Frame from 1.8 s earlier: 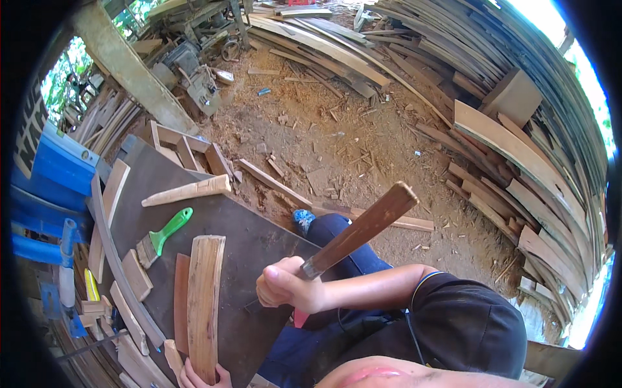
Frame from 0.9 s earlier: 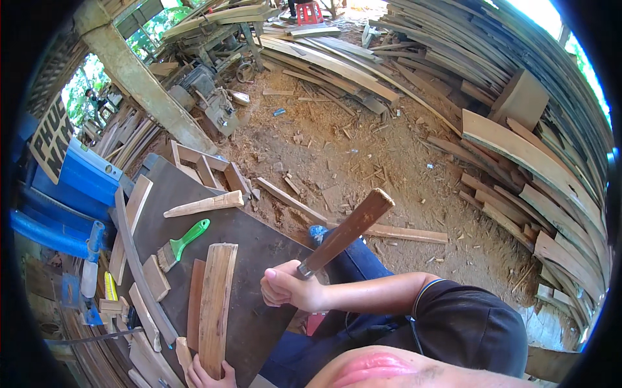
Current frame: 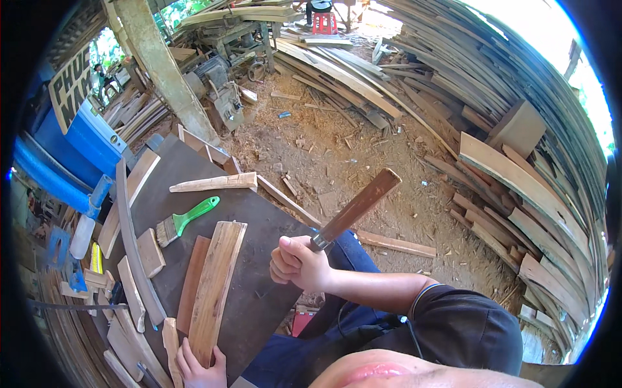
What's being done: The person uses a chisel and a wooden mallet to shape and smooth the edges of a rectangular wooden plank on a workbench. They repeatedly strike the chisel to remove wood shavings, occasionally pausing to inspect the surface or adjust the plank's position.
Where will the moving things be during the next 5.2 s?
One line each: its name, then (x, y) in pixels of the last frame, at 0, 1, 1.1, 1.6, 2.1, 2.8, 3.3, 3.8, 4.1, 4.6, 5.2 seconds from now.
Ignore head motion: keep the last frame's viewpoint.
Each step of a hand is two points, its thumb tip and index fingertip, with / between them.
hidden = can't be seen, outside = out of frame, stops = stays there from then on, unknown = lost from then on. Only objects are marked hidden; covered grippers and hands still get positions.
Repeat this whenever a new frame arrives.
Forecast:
wooden-handled chisel: (319, 242) (318, 235) (320, 239) (321, 235) (321, 234) (320, 234) (319, 234) (319, 234) (316, 233) stops
right hand: (284, 235)/(300, 265) (285, 228)/(300, 257) (286, 232)/(300, 260) (287, 227)/(302, 257) (288, 227)/(303, 257) (288, 227)/(303, 256) (287, 226)/(303, 256) (287, 227)/(301, 256) (285, 226)/(299, 254) stops

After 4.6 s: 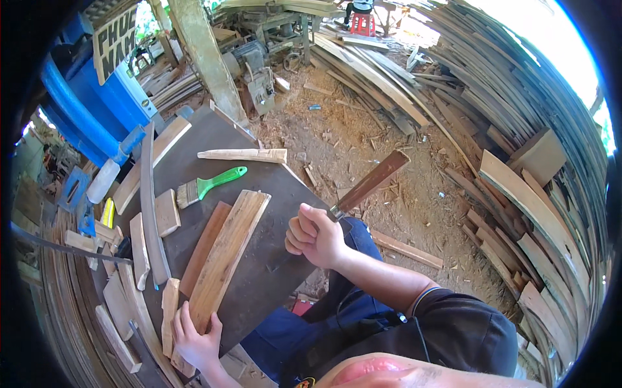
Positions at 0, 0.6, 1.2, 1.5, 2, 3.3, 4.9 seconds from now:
wooden-handled chisel: (334, 213) (333, 210) (330, 208) (330, 211) (317, 208) (327, 206) (339, 197)
left hand: (210, 315)/(184, 304) (211, 313)/(184, 302) (214, 312)/(187, 302) (209, 313)/(184, 302) (203, 308)/(179, 298) (208, 309)/(182, 300) outside/(108, 375)
right hand: (305, 202)/(315, 233) (305, 198)/(314, 229) (307, 197)/(318, 227) (301, 199)/(312, 228) (287, 199)/(301, 227) (297, 198)/(309, 226) (315, 188)/(329, 215)

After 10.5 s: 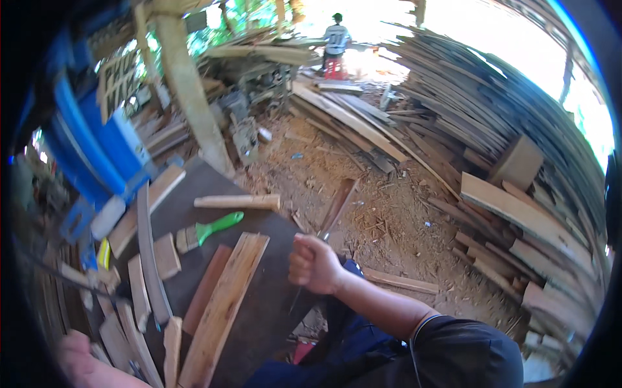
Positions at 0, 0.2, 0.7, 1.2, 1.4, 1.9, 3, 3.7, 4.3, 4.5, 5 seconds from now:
wooden-handled chisel: (323, 236) (322, 235) (331, 229) (265, 177) (286, 163) (269, 174) (261, 179) (282, 167) (262, 178) (276, 172) (273, 175)
left hand: (111, 378)/(84, 342) (175, 308)/(165, 287) (188, 277)/(186, 271) (193, 269)/(191, 261) (195, 270)/(192, 262) (195, 269)/(193, 262) (195, 269)/(194, 261) (199, 267)/(196, 260) (200, 266)/(198, 259) (198, 270)/(196, 263) (199, 271)/(198, 265)
right hand: (301, 234)/(316, 255) (296, 234)/(311, 254) (308, 229)/(321, 248) (242, 179)/(261, 200) (264, 164)/(278, 184) (250, 172)/(264, 195) (244, 176)/(254, 197) (259, 169)/(270, 187) (246, 175)/(258, 196) (259, 169)/(269, 188) (251, 173)/(260, 194)

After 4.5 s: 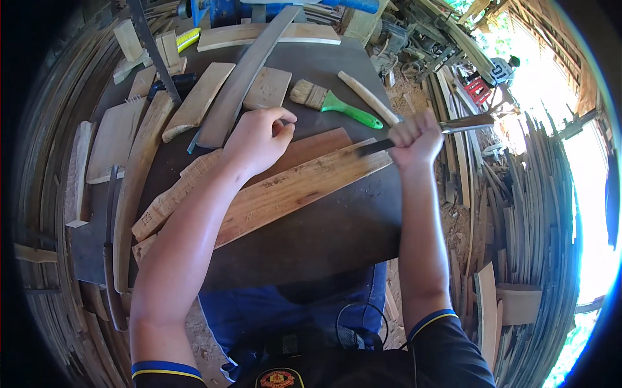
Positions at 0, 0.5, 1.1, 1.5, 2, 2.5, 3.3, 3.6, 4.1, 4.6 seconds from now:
wooden-handled chisel: (441, 127) (436, 126) (418, 122) (436, 129) (447, 128) (450, 125) (437, 122) (410, 117) (398, 114) (409, 115)
left hand: (291, 128)/(293, 121) (293, 129)/(296, 124) (294, 134)/(297, 130) (300, 133)/(301, 128) (296, 131)/(298, 125) (293, 129)/(295, 123) (289, 127)/(293, 121) (289, 126)/(293, 120) (283, 128)/(288, 122) (275, 126)/(280, 119)
right hand: (428, 109)/(426, 131) (420, 105)/(414, 127) (402, 105)/(398, 129) (421, 107)/(415, 131) (427, 107)/(425, 131) (433, 106)/(429, 132) (419, 104)/(422, 133) (387, 101)/(393, 133) (376, 100)/(379, 133) (394, 97)/(389, 127)

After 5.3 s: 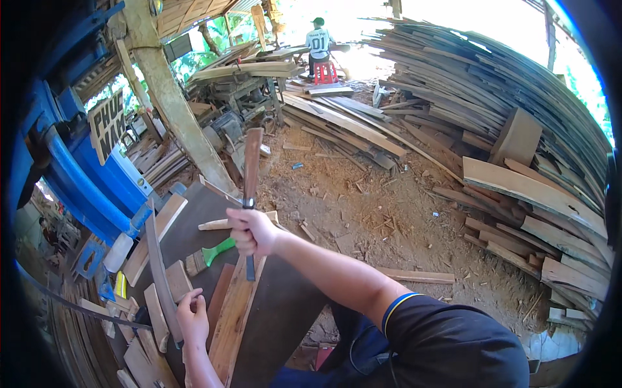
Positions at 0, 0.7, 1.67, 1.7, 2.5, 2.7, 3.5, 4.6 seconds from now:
wooden-handled chisel: (249, 204) (247, 206) (238, 215) (243, 208) (252, 200) (258, 192) (255, 199) (253, 200)
right hand: (225, 215)/(246, 232) (230, 211)/(249, 229) (223, 213)/(242, 233) (226, 209)/(245, 229) (235, 198)/(254, 223) (241, 189)/(258, 213) (238, 199)/(257, 220) (235, 203)/(256, 219)

